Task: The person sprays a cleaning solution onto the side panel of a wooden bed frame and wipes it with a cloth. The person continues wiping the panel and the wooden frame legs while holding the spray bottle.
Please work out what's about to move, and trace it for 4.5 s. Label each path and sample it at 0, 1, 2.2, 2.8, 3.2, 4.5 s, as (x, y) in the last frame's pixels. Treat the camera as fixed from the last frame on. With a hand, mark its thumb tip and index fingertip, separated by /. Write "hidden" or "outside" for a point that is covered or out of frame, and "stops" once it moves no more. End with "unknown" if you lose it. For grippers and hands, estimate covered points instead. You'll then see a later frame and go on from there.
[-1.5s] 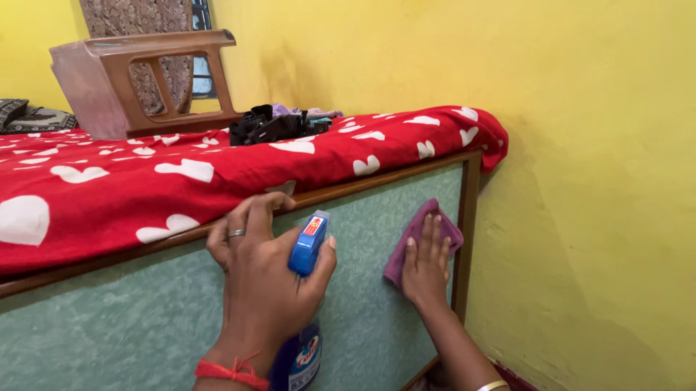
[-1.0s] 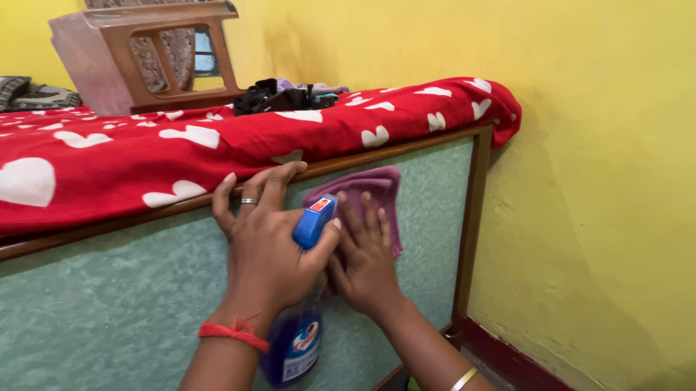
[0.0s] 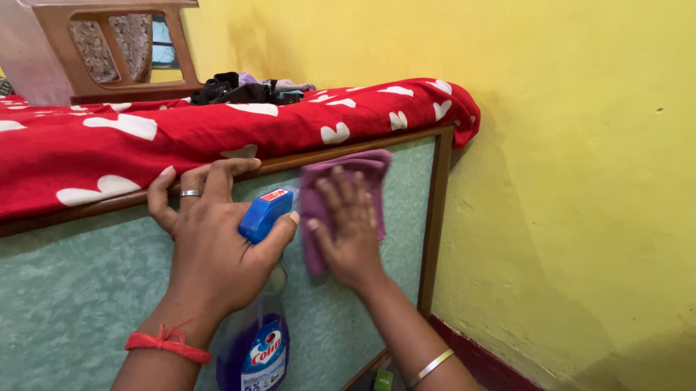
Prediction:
blue Colin spray bottle: (261, 304) (274, 291) (251, 312) (233, 321) stops
purple cleaning cloth: (344, 209) (419, 236) (411, 218) (314, 240) (411, 253) (327, 329)
left hand: (294, 223)/(271, 228) (302, 210)/(281, 215) (292, 226)/(272, 235) (286, 236)/(272, 235) (291, 241)/(272, 241) (284, 244)/(254, 254)
right hand: (312, 223)/(325, 178) (419, 218)/(434, 202) (410, 206)/(424, 185) (274, 278)/(277, 243) (409, 231)/(427, 221) (303, 347)/(328, 308)

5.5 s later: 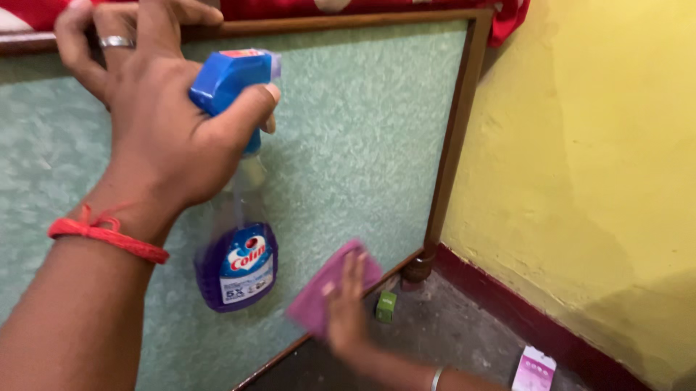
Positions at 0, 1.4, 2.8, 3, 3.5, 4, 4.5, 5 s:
blue Colin spray bottle: (239, 193) (213, 203) (197, 223) (197, 227) (194, 227) (200, 226) (195, 228) (177, 236)
purple cleaning cloth: (335, 288) (405, 225) (392, 146) (395, 200) (287, 204) (379, 236) (303, 142) (368, 101)
left hand: (264, 111)/(238, 123) (254, 113)/(221, 121) (253, 127)/(242, 136) (260, 128)/(241, 145) (253, 129)/(225, 135) (259, 126)/(230, 139) (262, 127)/(237, 139) (251, 142)/(231, 140)
right hand: (332, 277)/(358, 247) (424, 183)/(422, 180) (384, 137)/(404, 108) (400, 174)/(423, 168) (224, 238)/(221, 198) (388, 210)/(409, 203) (241, 149)/(282, 104) (342, 100)/(362, 51)

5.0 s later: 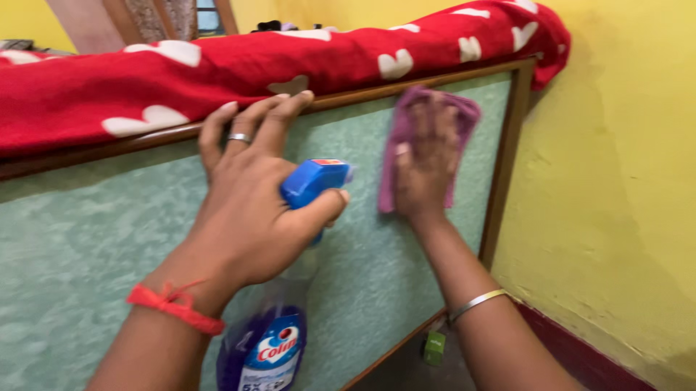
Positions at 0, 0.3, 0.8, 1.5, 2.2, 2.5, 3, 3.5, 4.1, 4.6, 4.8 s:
blue Colin spray bottle: (282, 286) (279, 289) (281, 274) (284, 271) (292, 274) (295, 271) (303, 265) (295, 257) (293, 260) (292, 270) (288, 272)
purple cleaning cloth: (427, 147) (432, 148) (355, 231) (363, 259) (465, 213) (378, 284) (462, 235) (375, 320) (435, 301) (444, 302) (459, 288)
left hand: (340, 202)/(319, 199) (343, 203)/(319, 199) (335, 201)/(318, 191) (332, 194)/(307, 191) (340, 198)/(320, 198) (341, 196)/(313, 195) (341, 189)/(322, 195) (324, 185)/(309, 200) (321, 187)/(296, 198) (320, 195)/(307, 191) (330, 196)/(306, 196)
right hand: (403, 147)/(420, 104) (415, 138)/(439, 101) (309, 283)/(298, 266) (331, 276)/(353, 232) (457, 195)/(478, 173) (358, 282)/(395, 252) (455, 219)/(483, 196) (354, 331)/(395, 286) (421, 288)/(459, 269) (437, 290)/(467, 265) (463, 265)/(462, 273)

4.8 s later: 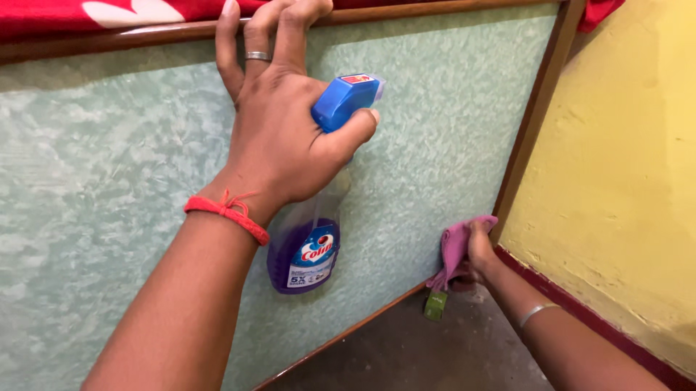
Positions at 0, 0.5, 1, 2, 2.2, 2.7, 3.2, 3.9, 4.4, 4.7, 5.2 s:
blue Colin spray bottle: (319, 199) (320, 202) (320, 204) (326, 205) (307, 249) (251, 304) (227, 321) (145, 330) (87, 348) (64, 362) (53, 359)
purple cleaning cloth: (460, 250) (483, 112) (489, 153) (425, 190) (460, 205) (404, 197) (411, 196) (246, 209) (439, 118) (387, 108) (178, 162)
left hand: (373, 119)/(343, 120) (378, 119)/(340, 124) (378, 128)/(350, 127) (400, 105)/(367, 117) (390, 159)/(335, 164) (289, 231)/(254, 236) (231, 222)/(240, 262) (174, 247)/(144, 256) (96, 274)/(89, 253) (88, 273)/(68, 251) (62, 288)/(49, 271)
right hand: (468, 227)/(465, 236) (463, 105)/(487, 69) (492, 136)/(511, 116) (389, 197)/(403, 165) (463, 183)/(488, 171) (383, 180)/(411, 155) (383, 185)/(417, 158) (192, 245)/(170, 198) (428, 84)/(466, 58) (363, 67)/(417, 46) (114, 218)/(62, 156)

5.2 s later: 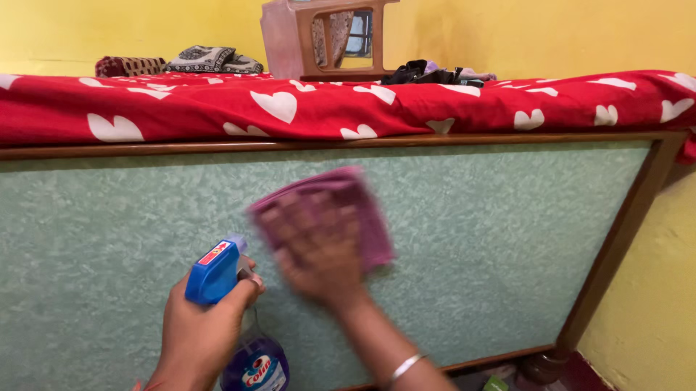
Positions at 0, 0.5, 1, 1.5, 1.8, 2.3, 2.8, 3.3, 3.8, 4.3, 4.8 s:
blue Colin spray bottle: (241, 325) (229, 335) (243, 349) (217, 365) (211, 383) (222, 380) (260, 370) (306, 371) (278, 378) (260, 366) (227, 351)
purple cleaning cloth: (323, 222) (506, 243) (299, 275) (498, 302) (399, 332) (409, 340) (374, 376) (425, 372) (528, 355) (328, 367) (488, 246)
left hand: (255, 284)/(248, 273) (248, 291)/(245, 277) (258, 297)/(253, 284) (235, 324)/(240, 312) (230, 340)/(231, 336) (248, 334)/(245, 341) (282, 331)/(284, 330) (331, 334)/(329, 338) (303, 342)/(302, 344) (298, 317)/(280, 329) (225, 269)/(251, 300)
right hand: (280, 249)/(273, 211) (488, 224)/(521, 207) (258, 314)/(245, 281) (473, 296)/(508, 278) (362, 332)/(397, 308) (381, 344)/(415, 318) (350, 371)/(397, 359) (420, 362)/(451, 352) (528, 325)/(552, 338) outside/(299, 381) (448, 239)/(485, 219)

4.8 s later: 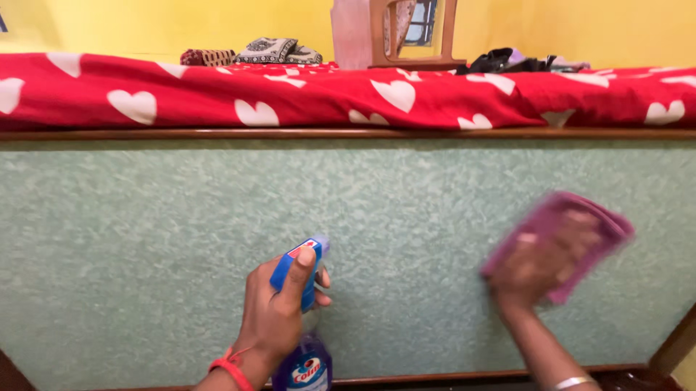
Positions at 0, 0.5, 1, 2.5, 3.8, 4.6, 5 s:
blue Colin spray bottle: (304, 324) (307, 309) (215, 327) (176, 330) (161, 331) (143, 341) (158, 336)
purple cleaning cloth: (559, 247) (485, 250) (369, 275) (541, 229) (534, 195) (244, 271) (399, 196)
left hand: (306, 247)/(323, 280) (277, 227)/(318, 243) (182, 241)/(236, 261) (128, 251)/(193, 255) (168, 247)/(177, 271) (154, 257)/(160, 280) (167, 257)/(171, 279)
right hand: (512, 236)/(556, 218) (445, 249)/(489, 223) (347, 309)/(339, 279) (531, 209)/(575, 207) (502, 181)/(557, 163) (203, 315)/(185, 280) (355, 206)/(386, 163)

